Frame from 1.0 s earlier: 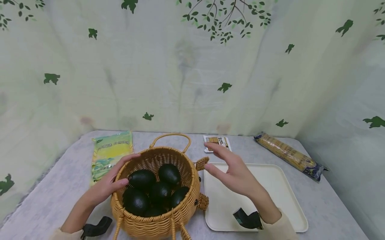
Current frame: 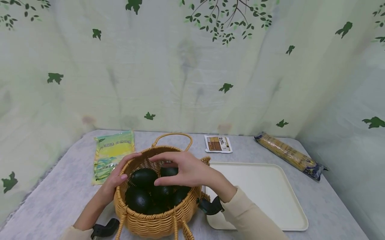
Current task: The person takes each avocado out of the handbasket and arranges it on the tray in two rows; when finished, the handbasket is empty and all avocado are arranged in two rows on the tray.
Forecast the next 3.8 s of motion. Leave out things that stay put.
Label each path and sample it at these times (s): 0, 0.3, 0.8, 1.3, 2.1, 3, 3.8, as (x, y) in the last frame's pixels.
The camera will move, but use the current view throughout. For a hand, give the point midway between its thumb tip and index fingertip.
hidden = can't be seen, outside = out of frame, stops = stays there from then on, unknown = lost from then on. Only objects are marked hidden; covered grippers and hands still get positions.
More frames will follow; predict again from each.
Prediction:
dark green avocado: (162, 191) (162, 191) (162, 191) (161, 191) (160, 188) (157, 184) (165, 180)
right hand: (148, 172) (145, 176) (146, 188) (154, 192) (150, 188) (146, 180) (162, 174)

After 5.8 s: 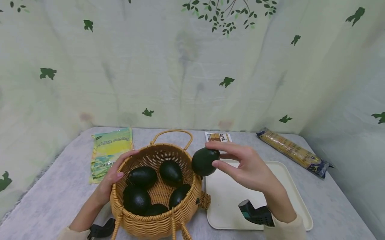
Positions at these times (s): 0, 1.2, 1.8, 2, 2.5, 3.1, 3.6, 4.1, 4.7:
dark green avocado: (205, 161) (218, 163) (227, 160) (227, 161) (223, 167) (220, 169) (219, 169) (215, 168) (222, 168)
right hand: (204, 156) (207, 156) (215, 152) (214, 152) (210, 158) (208, 159) (207, 161) (206, 166) (211, 167)

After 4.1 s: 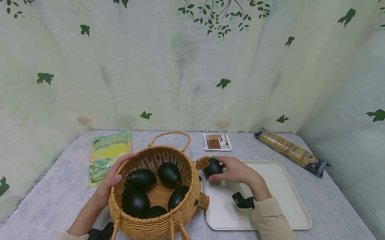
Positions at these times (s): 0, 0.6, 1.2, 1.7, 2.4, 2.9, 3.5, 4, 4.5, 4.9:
dark green avocado: (213, 169) (219, 169) stops
right hand: (205, 167) (209, 168) (212, 169) (213, 163) (204, 153) (183, 156) (160, 158) (147, 160) (136, 167) (133, 172)

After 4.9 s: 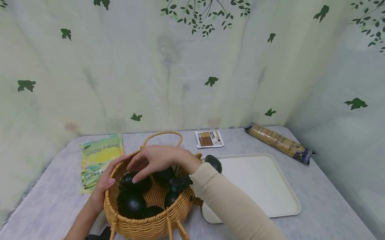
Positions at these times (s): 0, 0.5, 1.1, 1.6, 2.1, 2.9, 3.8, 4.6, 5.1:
dark green avocado: (135, 183) (135, 183) (139, 184) (144, 184) (144, 187) (143, 188) (141, 187) (137, 183) (137, 178)
right hand: (125, 175) (127, 177) (129, 180) (132, 185) (134, 188) (130, 185) (127, 183) (124, 179) (125, 174)

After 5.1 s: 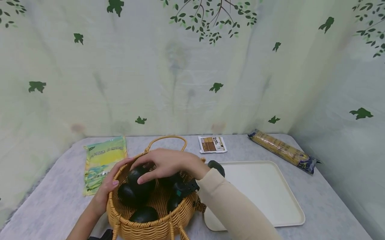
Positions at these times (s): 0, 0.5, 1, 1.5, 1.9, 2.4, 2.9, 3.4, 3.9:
dark green avocado: (141, 181) (146, 176) (152, 178) (160, 174) (169, 173) (180, 174) (190, 169) (203, 162) (211, 154)
right hand: (129, 175) (135, 171) (141, 171) (152, 167) (164, 166) (177, 165) (187, 160) (199, 153) (207, 146)

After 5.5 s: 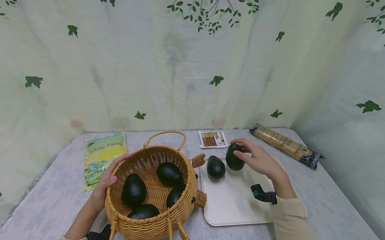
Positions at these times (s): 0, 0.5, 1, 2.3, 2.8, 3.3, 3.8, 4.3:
dark green avocado: (235, 157) (235, 161) (234, 160) (222, 163) (226, 166) stops
right hand: (227, 148) (225, 151) (226, 154) (221, 161) (218, 163) (219, 167) (219, 164) (221, 161)

